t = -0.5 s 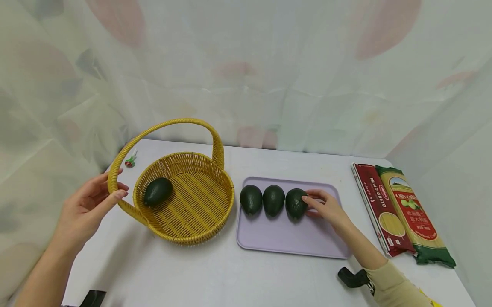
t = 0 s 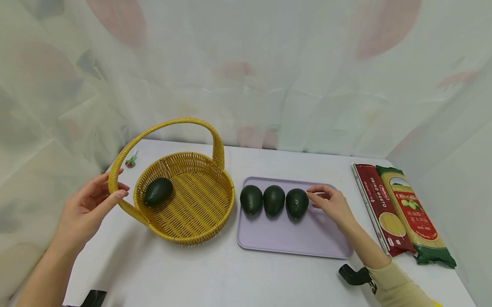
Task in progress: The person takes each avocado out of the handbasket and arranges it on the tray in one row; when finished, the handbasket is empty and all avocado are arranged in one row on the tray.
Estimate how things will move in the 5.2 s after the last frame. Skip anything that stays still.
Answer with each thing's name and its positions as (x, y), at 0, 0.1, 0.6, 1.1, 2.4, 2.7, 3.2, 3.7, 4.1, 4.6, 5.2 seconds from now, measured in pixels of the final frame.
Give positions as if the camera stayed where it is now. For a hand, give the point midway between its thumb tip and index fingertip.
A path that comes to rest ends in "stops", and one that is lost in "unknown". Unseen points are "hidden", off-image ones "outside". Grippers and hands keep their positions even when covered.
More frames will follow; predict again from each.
dark green avocado: (158, 192) (158, 192) (158, 192) (158, 192) (158, 192) (158, 192) (158, 192) (158, 192) (158, 192) (159, 199) (162, 210)
right hand: (303, 193) (303, 192) (295, 187) (278, 183) (221, 185) (205, 185) (181, 176) (162, 175) (159, 179) (154, 188) (154, 204)

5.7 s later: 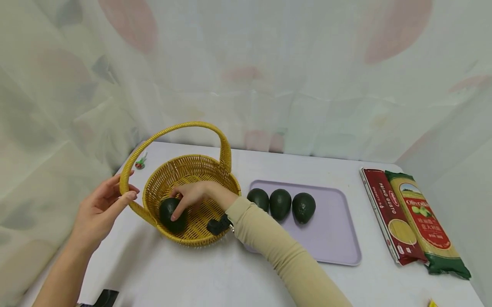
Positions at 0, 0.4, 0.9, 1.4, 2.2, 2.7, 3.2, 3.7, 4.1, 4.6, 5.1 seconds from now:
dark green avocado: (173, 215) (175, 213) (178, 203) (192, 198) (230, 191) (254, 193) (282, 201) (307, 205) (324, 208) (330, 210) (329, 212)
right hand: (164, 211) (165, 208) (169, 199) (184, 191) (225, 183) (251, 186) (278, 194) (305, 197) (324, 200) (327, 204) (324, 206)

